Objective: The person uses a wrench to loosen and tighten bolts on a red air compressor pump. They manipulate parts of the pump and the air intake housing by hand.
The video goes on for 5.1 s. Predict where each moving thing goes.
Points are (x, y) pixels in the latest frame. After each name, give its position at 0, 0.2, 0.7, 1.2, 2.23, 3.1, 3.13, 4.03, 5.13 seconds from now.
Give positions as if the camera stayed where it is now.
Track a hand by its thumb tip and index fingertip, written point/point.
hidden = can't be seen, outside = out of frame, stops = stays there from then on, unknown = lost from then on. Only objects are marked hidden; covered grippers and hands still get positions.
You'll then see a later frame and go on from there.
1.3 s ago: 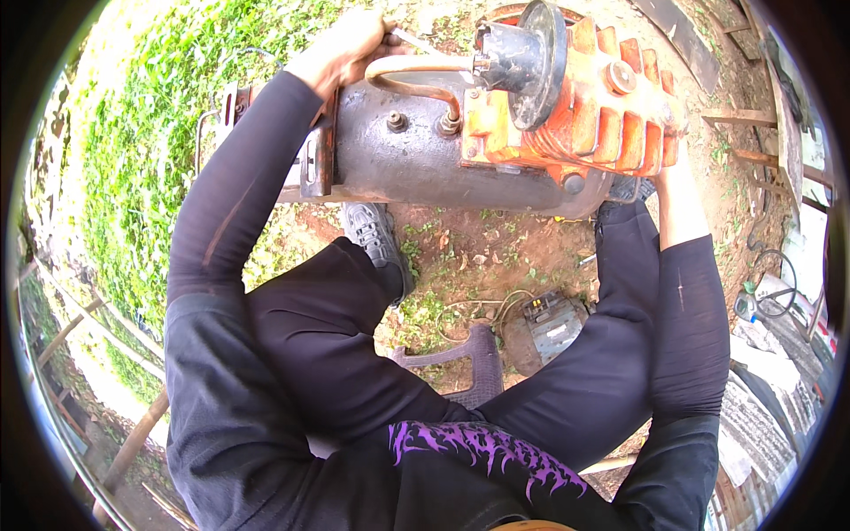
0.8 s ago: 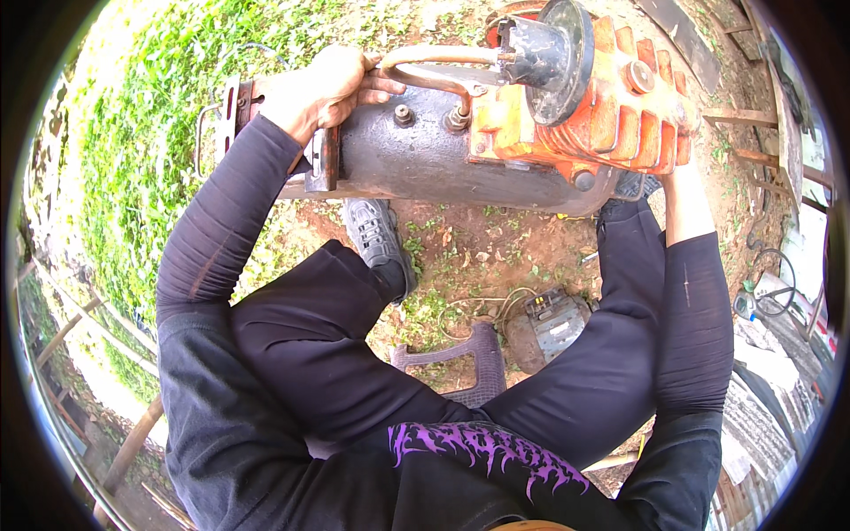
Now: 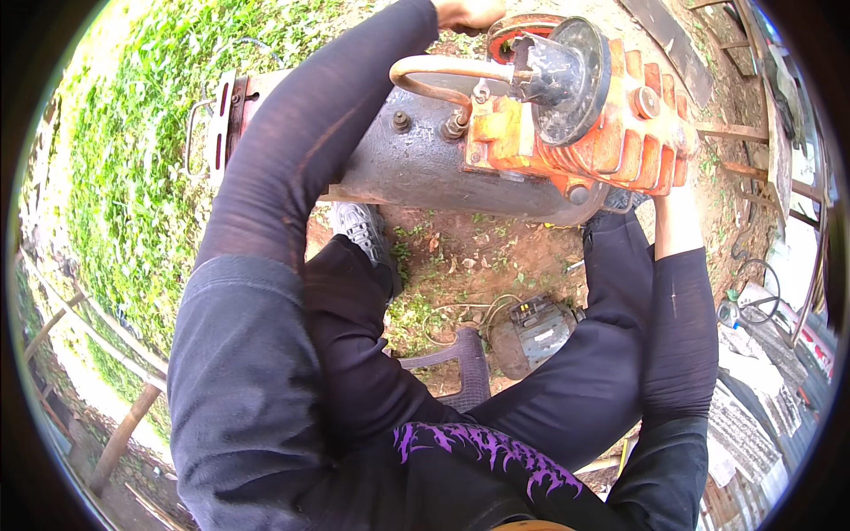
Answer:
silver metal wrench: (481, 53) (481, 52) (431, 74) (435, 72) (432, 73) (466, 52) (469, 53) (441, 33) (448, 68)
left hand: (489, 14)/(471, 21) (451, 3)/(450, 19) (366, 53)/(378, 60) (400, 49)/(413, 44) (375, 40)/(385, 56) (468, 13)/(457, 22) (466, 14)/(456, 20) (407, 1)/(407, 10) (413, 57)/(414, 55)
right hand: (647, 115)/(634, 99) (651, 119)/(641, 102) (648, 116)/(641, 100) (644, 112)/(641, 96) (633, 103)/(637, 87) (644, 112)/(638, 91) (643, 110)/(637, 88) (639, 95)/(636, 76) (635, 108)/(641, 86)

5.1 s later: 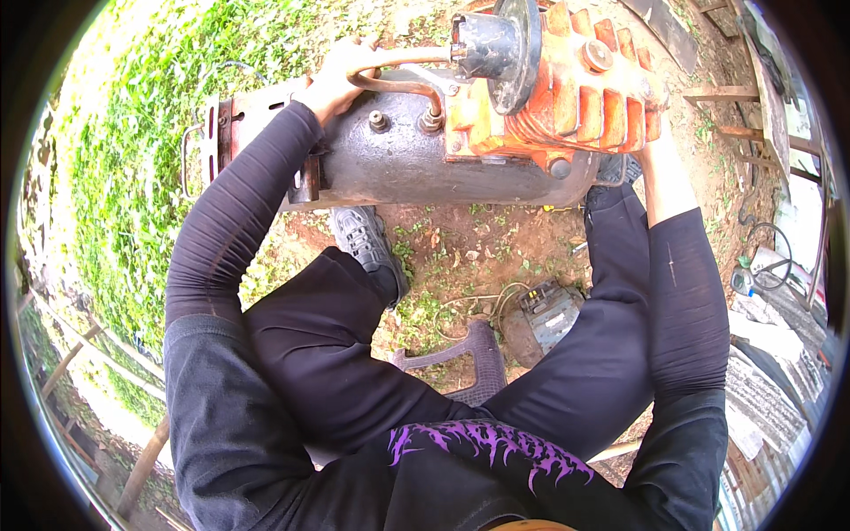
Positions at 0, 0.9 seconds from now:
left hand: (378, 63)/(379, 60) (325, 38)/(335, 30)

